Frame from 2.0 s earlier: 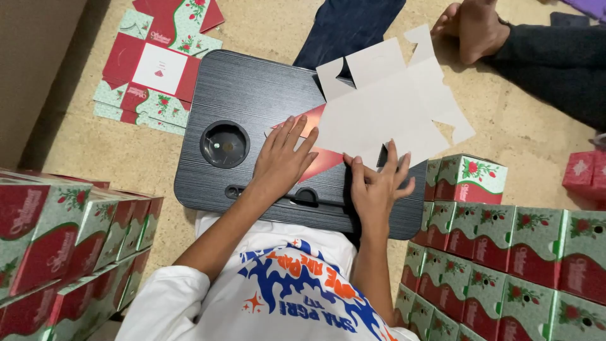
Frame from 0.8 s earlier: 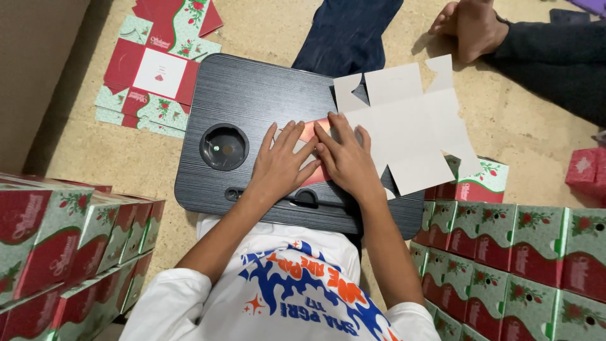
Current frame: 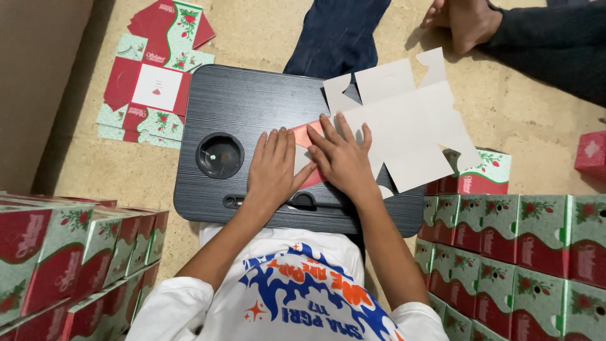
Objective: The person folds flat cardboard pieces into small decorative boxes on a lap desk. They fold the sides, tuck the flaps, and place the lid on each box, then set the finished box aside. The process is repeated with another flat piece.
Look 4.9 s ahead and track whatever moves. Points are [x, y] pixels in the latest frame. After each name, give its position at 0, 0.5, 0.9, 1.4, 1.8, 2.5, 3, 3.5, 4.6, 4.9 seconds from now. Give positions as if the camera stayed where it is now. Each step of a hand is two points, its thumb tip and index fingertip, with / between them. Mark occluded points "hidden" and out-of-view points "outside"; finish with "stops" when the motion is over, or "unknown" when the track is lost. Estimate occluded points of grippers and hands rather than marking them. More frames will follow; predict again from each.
red and green floral cardboard gift box: [386, 127] [389, 125] [387, 125] [387, 127] [384, 128] [377, 129] [332, 106] [268, 97] [248, 113] [249, 114]
left hand: [316, 162]/[292, 134] [313, 161]/[299, 128] [310, 163]/[301, 127] [315, 164]/[301, 124] [295, 122]/[290, 106] [290, 161]/[297, 139] [302, 207]/[298, 185] [337, 174]/[334, 168] [333, 170]/[321, 167] [330, 171]/[323, 165]
right hand: [309, 148]/[307, 128] [308, 146]/[302, 128] [303, 148]/[301, 126] [313, 146]/[303, 126] [312, 149]/[314, 117] [308, 211]/[315, 196] [352, 205]/[340, 187] [336, 207]/[337, 189] [339, 192]/[334, 190] [349, 175]/[344, 175]

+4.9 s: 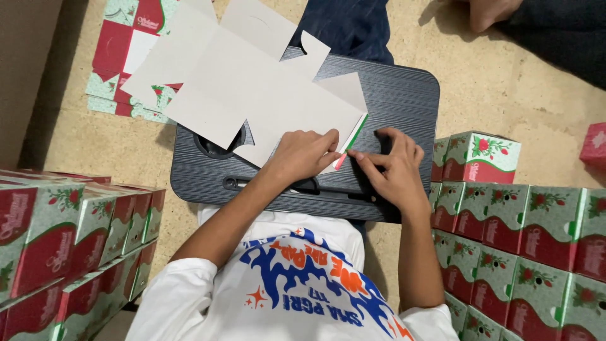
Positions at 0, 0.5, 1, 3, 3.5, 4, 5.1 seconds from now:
red and green floral cardboard gift box: [251, 90] [252, 82] [255, 83] [292, 93] [331, 104] [336, 100] [400, 80]
left hand: [335, 154]/[328, 148] [338, 154]/[340, 143] [341, 155]/[351, 149] outside [284, 130]/[273, 114] [259, 162]/[255, 133] [363, 189]/[359, 183]
right hand: [356, 160]/[349, 159] [367, 135]/[362, 134] [371, 121]/[372, 121] [386, 120]/[403, 102] [430, 119]/[444, 101] [321, 192]/[320, 161] [380, 166]/[358, 158]

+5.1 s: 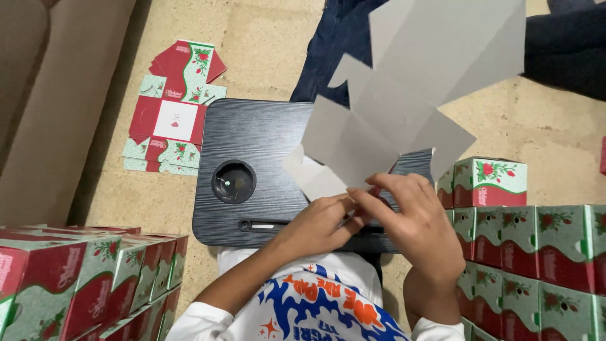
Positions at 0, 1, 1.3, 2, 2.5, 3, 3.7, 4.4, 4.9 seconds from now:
red and green floral cardboard gift box: [383, 123] [343, 149] [340, 150] [341, 159] [351, 161] [355, 167] [319, 154] [304, 171] [311, 172]
left hand: [366, 220]/[362, 215] [335, 176]/[336, 157] [336, 187]/[326, 147] [372, 186]/[359, 161] [369, 195]/[356, 166] [384, 200]/[360, 172] [334, 178]/[344, 141] [314, 213]/[331, 208] [333, 200]/[339, 195]
right hand: [374, 198]/[354, 193] [385, 224]/[389, 213] [443, 229]/[416, 215] [395, 211]/[399, 213] [383, 190]/[399, 171] [386, 215]/[399, 163] [397, 237]/[402, 169] [382, 211]/[370, 198] [355, 202]/[370, 188]

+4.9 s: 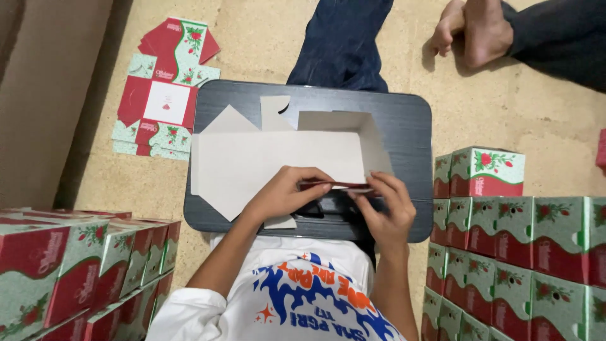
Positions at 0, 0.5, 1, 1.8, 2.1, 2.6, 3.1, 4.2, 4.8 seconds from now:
red and green floral cardboard gift box: [308, 159] [312, 157] [329, 136] [326, 123] [319, 133] [341, 135] [371, 115] [353, 131] [362, 134]
left hand: [330, 189]/[336, 184] [332, 184]/[340, 181] [359, 140]/[368, 134] [368, 151]/[377, 142] [353, 178]/[364, 164] [410, 258]/[407, 248] [368, 224]/[348, 173] [324, 153]/[325, 154] [341, 172]/[339, 164]
right hand: [353, 191]/[368, 178] [361, 179]/[382, 172] [400, 130]/[409, 106] [385, 154]/[383, 140] [363, 175]/[368, 166] [393, 136]/[382, 134] [371, 163]/[389, 129] [402, 184]/[408, 188] [387, 187]/[390, 193]

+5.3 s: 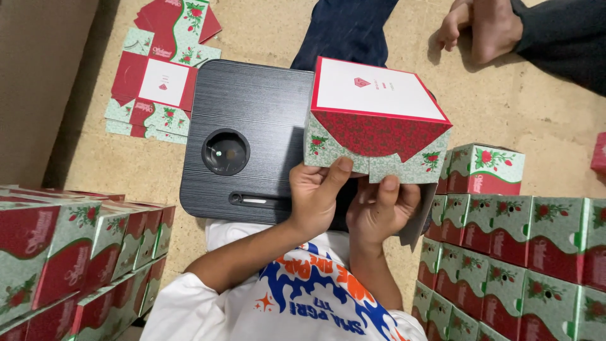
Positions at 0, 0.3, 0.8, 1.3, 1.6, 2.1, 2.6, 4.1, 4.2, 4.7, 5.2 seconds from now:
red and green floral cardboard gift box: [375, 123] [370, 122] [372, 123] [379, 127] [372, 124] [343, 121] [356, 141] [375, 146] [375, 144] [370, 141] [369, 139]
left hand: [348, 158]/[350, 150] [345, 164]/[345, 157] [363, 172]/[363, 188] [376, 188]/[369, 167] [365, 178]/[360, 155] [335, 150]/[334, 157] [348, 136]/[385, 136] [350, 178]/[343, 172] [350, 175]/[341, 170] [349, 173]/[342, 168] [351, 179]/[344, 174]
right hand: [388, 180]/[393, 182] [391, 175]/[395, 186] [384, 176]/[393, 178] [388, 173]/[403, 158] [371, 176]/[383, 155] [383, 182]/[436, 169] [420, 186]/[423, 175] [385, 191]/[416, 167] [390, 174]/[420, 156] [370, 171]/[389, 155] [368, 174]/[379, 156]

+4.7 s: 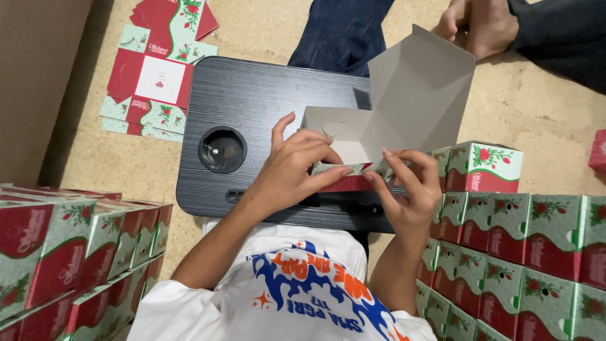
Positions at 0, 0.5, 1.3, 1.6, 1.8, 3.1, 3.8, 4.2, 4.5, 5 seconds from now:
red and green floral cardboard gift box: [367, 138] [367, 136] [361, 137] [351, 134] [351, 135] [345, 139] [348, 124] [344, 94] [346, 101] [352, 96]
left hand: [346, 170]/[339, 166] [349, 176]/[342, 172] [344, 182]/[353, 173] [344, 181]/[350, 172] [342, 179]/[347, 171] [336, 158]/[333, 150] [301, 88]/[302, 78] [312, 67]/[315, 52] [309, 88]/[308, 46] [313, 95]/[317, 69]
right hand: [368, 168]/[387, 152] [365, 171]/[377, 154] [381, 168]/[372, 162] [369, 173]/[355, 168] [361, 177]/[351, 167] [380, 159]/[376, 154] [424, 93]/[438, 86] [414, 66]/[414, 72] [396, 90]/[406, 56] [396, 95]/[401, 63]

